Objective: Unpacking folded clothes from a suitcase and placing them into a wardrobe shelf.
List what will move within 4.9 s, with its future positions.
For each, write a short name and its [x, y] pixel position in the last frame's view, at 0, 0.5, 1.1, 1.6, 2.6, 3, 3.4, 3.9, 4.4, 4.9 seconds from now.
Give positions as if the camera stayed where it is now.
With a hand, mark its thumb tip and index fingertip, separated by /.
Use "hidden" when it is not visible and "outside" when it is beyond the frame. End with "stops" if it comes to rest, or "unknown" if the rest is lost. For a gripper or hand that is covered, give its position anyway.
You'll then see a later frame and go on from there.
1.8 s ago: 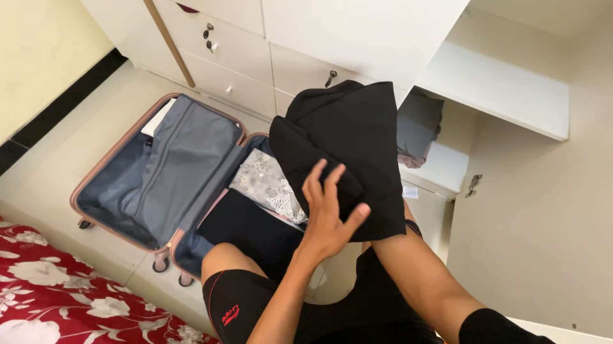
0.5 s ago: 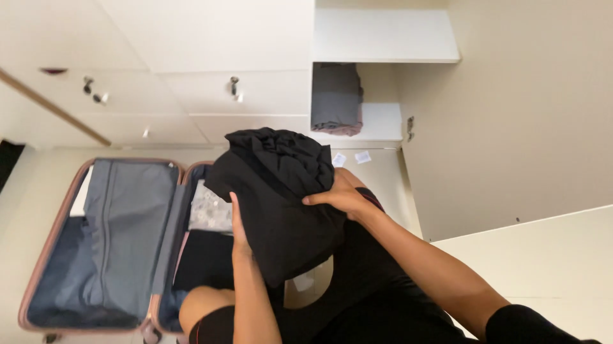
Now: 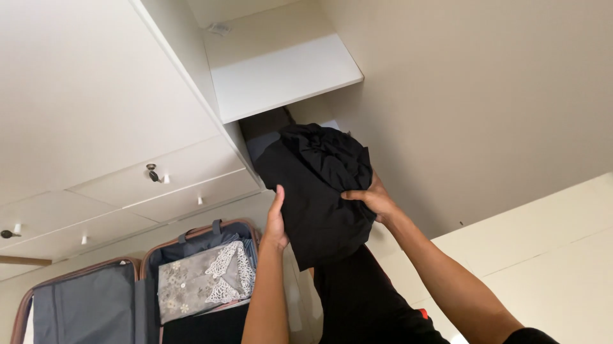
black folded garment: [316, 191] [330, 159] [325, 111] [331, 138] [340, 141] [308, 160] stops
left hand: [278, 188]/[299, 184] [313, 166]/[294, 157] [312, 111]/[299, 100] [316, 121]/[309, 120] [322, 148]/[314, 137] [258, 249]/[253, 238] outside outside outside outside
right hand: [343, 196]/[354, 164] [356, 161]/[364, 133] [349, 102]/[361, 85] [341, 112]/[350, 99] [334, 166]/[333, 153] [324, 244]/[324, 233] outside outside outside [145, 242]/[173, 239]

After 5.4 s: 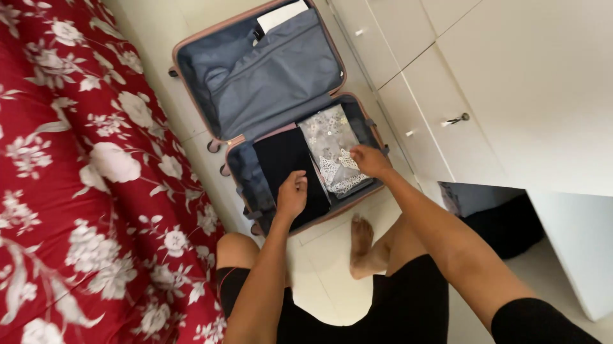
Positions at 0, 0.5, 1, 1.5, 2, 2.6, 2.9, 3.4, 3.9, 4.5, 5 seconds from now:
grey floral blouse with lace collar: [333, 151] [341, 154] [344, 149] [336, 117] [317, 156] outside outside outside outside outside outside
left hand: [304, 178]/[303, 171] [311, 158]/[310, 152] [339, 185]/[342, 185] [341, 142]/[354, 132] [282, 129]/[307, 115] unknown
right hand: [351, 155]/[352, 152] [326, 131]/[320, 116] [337, 130]/[334, 122] [345, 117]/[341, 111] [373, 230]/[368, 204] unknown

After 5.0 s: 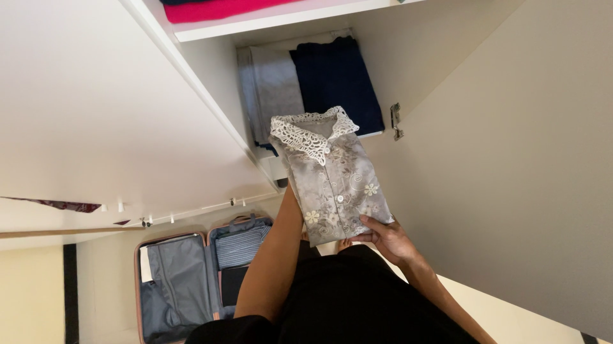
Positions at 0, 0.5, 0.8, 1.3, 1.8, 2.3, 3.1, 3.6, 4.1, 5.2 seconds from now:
grey floral blouse with lace collar: [331, 179] [358, 177] [356, 181] [331, 152] [306, 96] [268, 103] [263, 103] [264, 115] stops
left hand: [314, 134]/[329, 124] [351, 139]/[365, 133] [354, 141]/[367, 136] [330, 117]/[341, 114] [280, 58]/[272, 61] [270, 137]/[250, 125] [280, 155]/[263, 150] [294, 164]/[272, 141] [289, 178]/[261, 155] outside
right hand: [365, 217]/[360, 205] [385, 225]/[385, 212] [383, 229]/[383, 214] [364, 202]/[362, 191] [329, 127]/[323, 126] [299, 130]/[298, 132] [292, 133]/[291, 136] [301, 135]/[306, 116] [293, 161]/[296, 133] [281, 314]/[286, 310]

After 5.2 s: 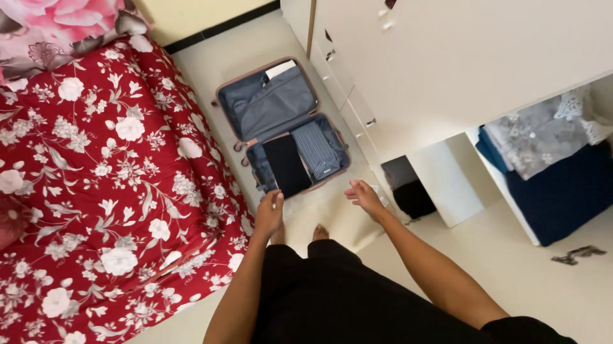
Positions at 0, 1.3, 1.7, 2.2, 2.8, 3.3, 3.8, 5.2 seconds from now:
blue striped shirt: [315, 150] [315, 150] [316, 147] [325, 144] [309, 153] [312, 160] [335, 144] [543, 139]
left hand: [282, 195]/[280, 192] [301, 161]/[298, 155] [304, 160]/[301, 154] [327, 170]/[328, 167] [313, 139]/[321, 135] [310, 137]/[318, 133] [337, 127]/[347, 126] [518, 101]/[528, 109]
right hand: [354, 183]/[350, 186] [311, 137]/[308, 131] [314, 134]/[311, 131] [329, 132]/[332, 126] [327, 163]/[329, 159] [326, 182]/[328, 176] [339, 176]/[340, 171] [526, 163]/[536, 157]

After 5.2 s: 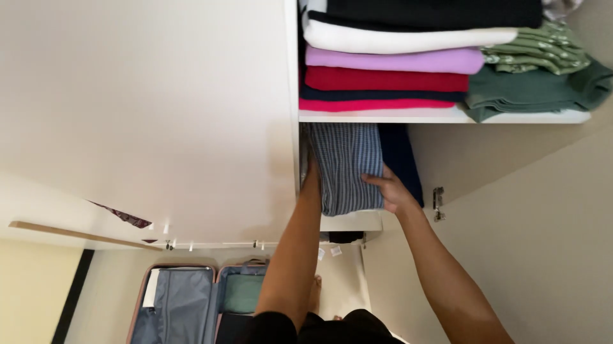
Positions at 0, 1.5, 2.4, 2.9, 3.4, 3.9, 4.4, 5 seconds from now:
blue striped shirt: [347, 167] [336, 149] [320, 146] stops
green folded garment: [243, 292] [243, 292] [243, 292] [243, 292] [259, 259] [263, 257] [250, 260] [253, 261]
left hand: [300, 150]/[316, 138] [322, 208]/[327, 209] outside [248, 339]/[253, 329] [271, 309]/[273, 303] [277, 306]/[279, 301] [268, 293]/[271, 284] [250, 282]/[257, 266]
right hand: [365, 179]/[366, 158] [321, 177]/[325, 156] [271, 305]/[272, 314] [286, 286]/[286, 285] [276, 261]/[281, 255] [279, 258]/[285, 253] [252, 252]/[252, 252] [257, 260]/[255, 259]

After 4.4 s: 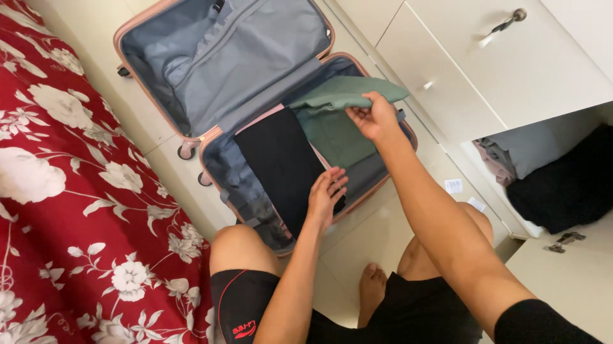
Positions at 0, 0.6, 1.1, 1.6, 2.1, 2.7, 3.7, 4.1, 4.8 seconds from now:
green folded garment: [345, 103] [357, 106] [344, 107] [333, 126] [330, 129] [329, 121] [395, 117] hidden hidden
left hand: [325, 173]/[336, 167] [311, 132]/[339, 124] [304, 101]/[317, 96] [322, 131]/[306, 121] [336, 165]/[318, 158] [322, 166]/[319, 162] [354, 111]/[381, 95] unknown
right hand: [364, 96]/[360, 96] [378, 107]/[372, 103] [363, 115]/[357, 112] [349, 153]/[353, 153] [342, 151]/[346, 154] [341, 137]/[338, 137] [437, 159]/[431, 137] unknown

